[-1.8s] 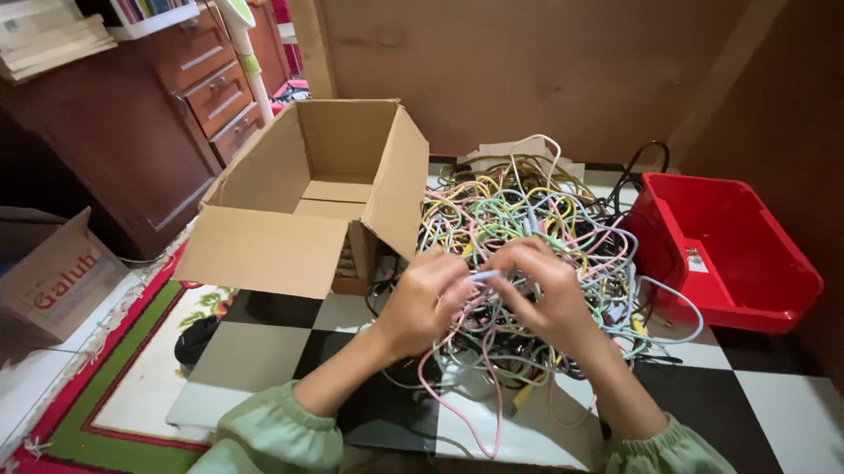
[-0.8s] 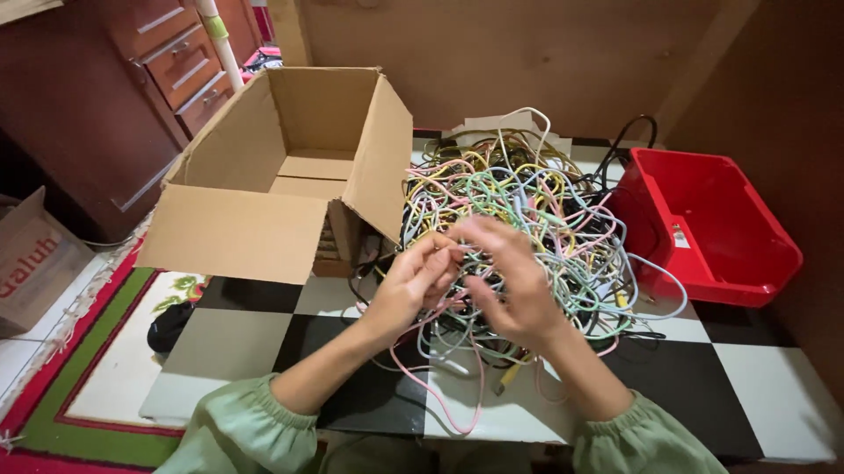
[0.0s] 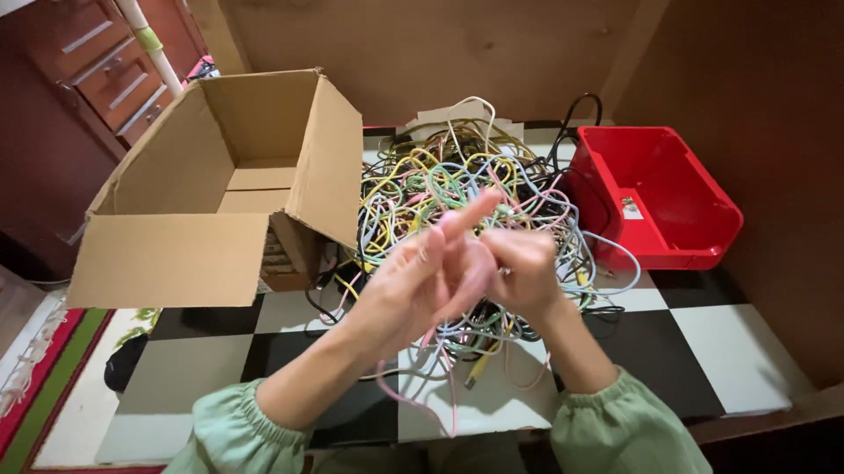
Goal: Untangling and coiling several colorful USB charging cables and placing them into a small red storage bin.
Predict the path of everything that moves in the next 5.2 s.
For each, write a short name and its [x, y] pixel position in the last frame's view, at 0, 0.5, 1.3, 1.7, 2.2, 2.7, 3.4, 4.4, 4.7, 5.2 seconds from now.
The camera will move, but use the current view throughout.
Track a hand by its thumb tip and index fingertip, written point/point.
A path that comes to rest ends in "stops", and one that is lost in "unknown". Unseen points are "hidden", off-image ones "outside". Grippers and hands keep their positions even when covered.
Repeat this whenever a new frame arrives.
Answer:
pink USB cable: [472, 263] [441, 231] [435, 238] [436, 245] [370, 203] [460, 261] [412, 236] [475, 281] [432, 244] [367, 215]
left hand: [428, 230]/[496, 200] [456, 246]/[482, 244] [419, 253]/[431, 293] [409, 231]/[430, 273] [369, 195]/[409, 211] [460, 264]/[451, 285] [367, 217]/[418, 272] [458, 295]/[442, 340] [416, 251]/[451, 259] [384, 211]/[383, 162]
right hand: [466, 255]/[486, 260] [463, 246]/[481, 273] [473, 168]/[516, 202] [434, 195]/[477, 220] [421, 228]/[436, 247] [536, 213]/[552, 247] [450, 211]/[457, 225] [529, 168]/[550, 223] [464, 207]/[482, 246] [404, 267]/[421, 278]

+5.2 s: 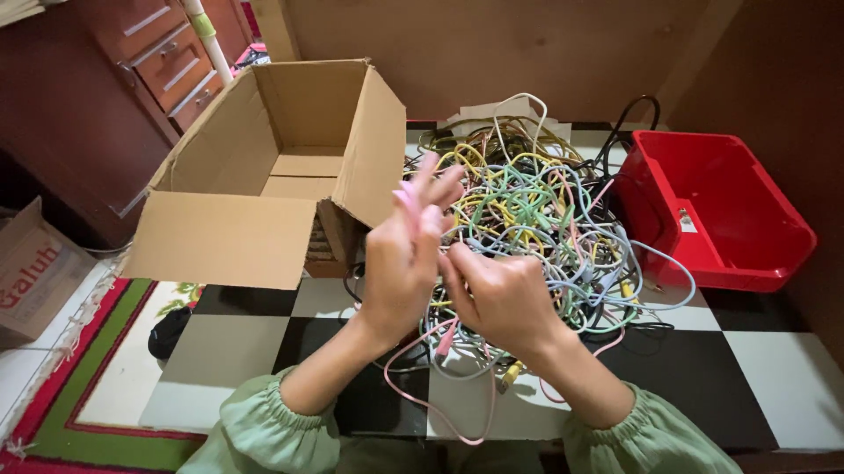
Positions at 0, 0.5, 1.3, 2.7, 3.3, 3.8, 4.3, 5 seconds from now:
pink USB cable: [410, 207] [495, 265] [462, 239] [448, 239] [458, 244] [454, 232] [459, 236] [449, 235]
left hand: [430, 204]/[430, 153] [479, 259]/[503, 296] [444, 224]/[470, 250] [434, 228]/[451, 244] [449, 244]/[473, 255] [453, 237]/[467, 240] [439, 236]/[456, 238] [426, 211]/[455, 210]
right hand: [443, 262]/[459, 275] [518, 237]/[526, 270] [461, 242]/[473, 243] [454, 266]/[448, 242] [477, 250]/[466, 233] [472, 255]/[471, 227] [474, 241]/[475, 229] [475, 240]/[458, 235]

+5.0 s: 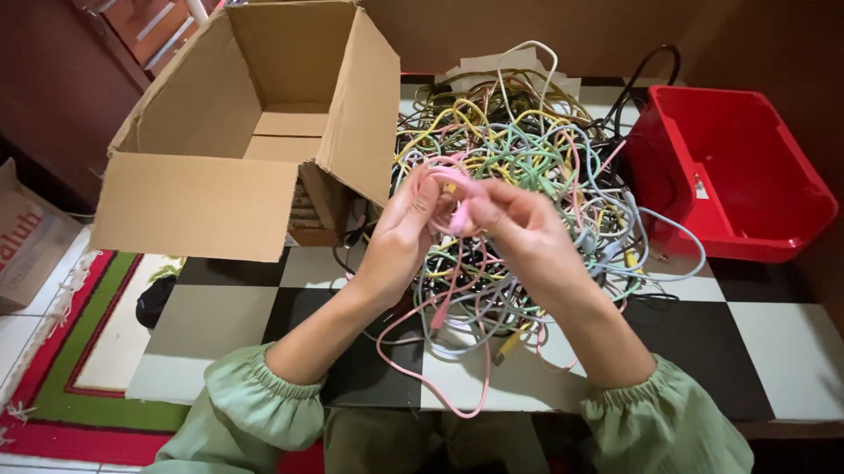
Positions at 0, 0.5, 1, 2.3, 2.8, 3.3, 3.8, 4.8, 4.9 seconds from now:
pink USB cable: [451, 195] [452, 190] [480, 221] [480, 194] [483, 196] [468, 202] [483, 217] [608, 236] [671, 229]
left hand: [426, 167]/[459, 167] [422, 167]/[449, 171] [450, 189]/[463, 208] [477, 221]/[481, 188] [479, 222]/[477, 182] [466, 221]/[462, 189] [466, 227]/[477, 204] [571, 202]/[599, 203] [589, 181]/[610, 185]
right hand: [480, 202]/[461, 195] [494, 199]/[494, 175] [533, 163]/[520, 182] [498, 193]/[489, 175] [510, 192]/[491, 194] [501, 199]/[484, 204] [486, 238]/[475, 212] [644, 209]/[625, 192] [714, 210]/[692, 196]

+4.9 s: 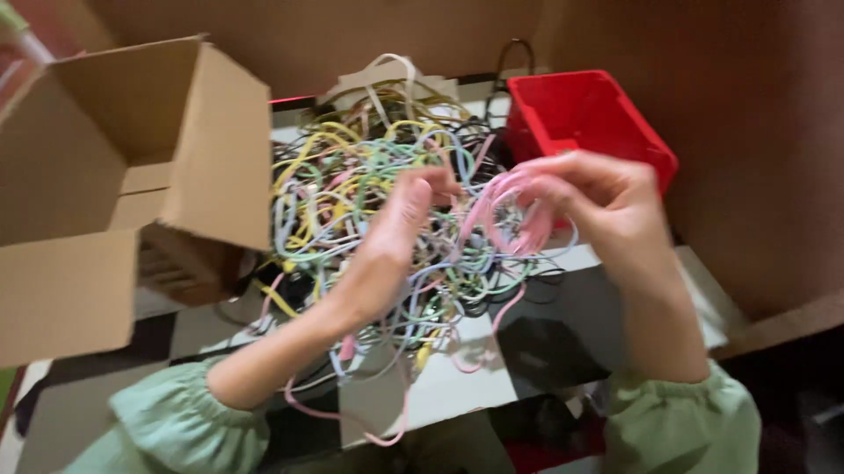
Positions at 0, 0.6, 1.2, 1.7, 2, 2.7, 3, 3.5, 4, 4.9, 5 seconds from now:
pink USB cable: [512, 211] [597, 108] [562, 128] [549, 119] [539, 130] [564, 121] stops
mint green USB cable: [393, 161] [393, 161] [393, 161] [393, 161] [393, 161] [393, 161] [393, 161] [404, 164] [461, 100] [403, 247] [368, 198]
left hand: [419, 185]/[451, 181] [564, 167]/[585, 127] [558, 163]/[565, 149] [557, 166]/[556, 155] [551, 170]/[547, 160] [518, 134]/[500, 94] [422, 137]/[407, 115] [383, 201]/[370, 160] [351, 211]/[334, 174] [353, 226]/[355, 221] [326, 212]/[357, 216]
right hand: [536, 187]/[521, 177] [601, 82]/[592, 87] [556, 125]/[547, 125] [557, 136]/[545, 128] [542, 124]/[535, 135] [576, 108]/[559, 58] [518, 163]/[499, 96] [402, 179]/[397, 113] outside [341, 235]/[265, 238] [381, 189]/[331, 186]

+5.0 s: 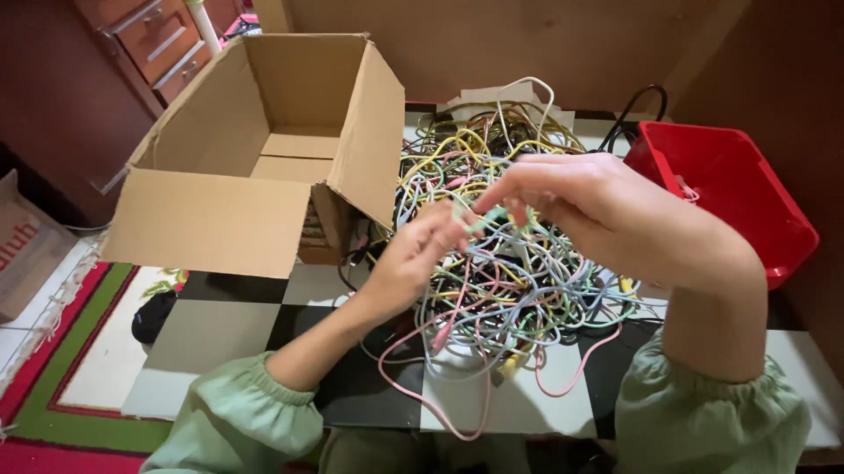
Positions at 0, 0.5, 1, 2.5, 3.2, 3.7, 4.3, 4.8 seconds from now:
mint green USB cable: [477, 221] [418, 183] [439, 247] [488, 222] [436, 241] [427, 222] [610, 187] [404, 271]
left hand: [457, 225]/[475, 235] [397, 200]/[410, 199] [460, 262]/[435, 211] [438, 337]/[429, 324] [458, 236]/[438, 164] [454, 237]/[437, 199] [447, 236]/[462, 219] [458, 261]/[465, 269]
right hand: [528, 218]/[485, 205] [469, 211]/[483, 205] [462, 254]/[465, 245] [556, 76]/[555, 132] [461, 169]/[459, 203] [492, 172]/[510, 195] [688, 101]/[688, 136] [411, 240]/[470, 227]

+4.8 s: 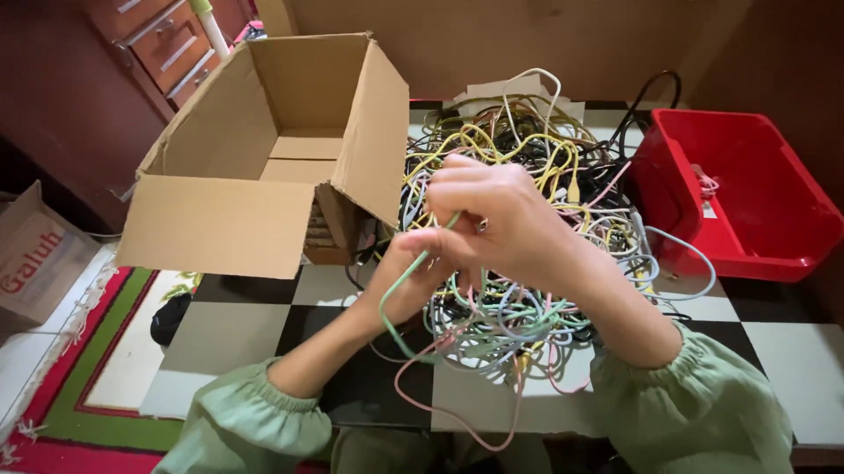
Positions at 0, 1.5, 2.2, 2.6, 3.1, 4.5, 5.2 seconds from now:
mint green USB cable: [411, 270] [359, 166] [395, 253] [401, 293] [507, 217] [457, 203] [449, 241]
open cardboard box: [282, 158] [282, 158] [276, 164] [256, 153] stops
left hand: [465, 259]/[473, 267] [371, 173]/[395, 184] [446, 226]/[461, 208] [440, 266]/[439, 227] [485, 250]/[517, 277] [425, 233]/[464, 283] [437, 193]/[478, 211]
right hand: [414, 238]/[473, 223] [671, 84]/[634, 75] [500, 240]/[470, 166] [415, 292]/[405, 268] [519, 161]/[505, 143] [500, 215]/[478, 184] [492, 280]/[487, 263]

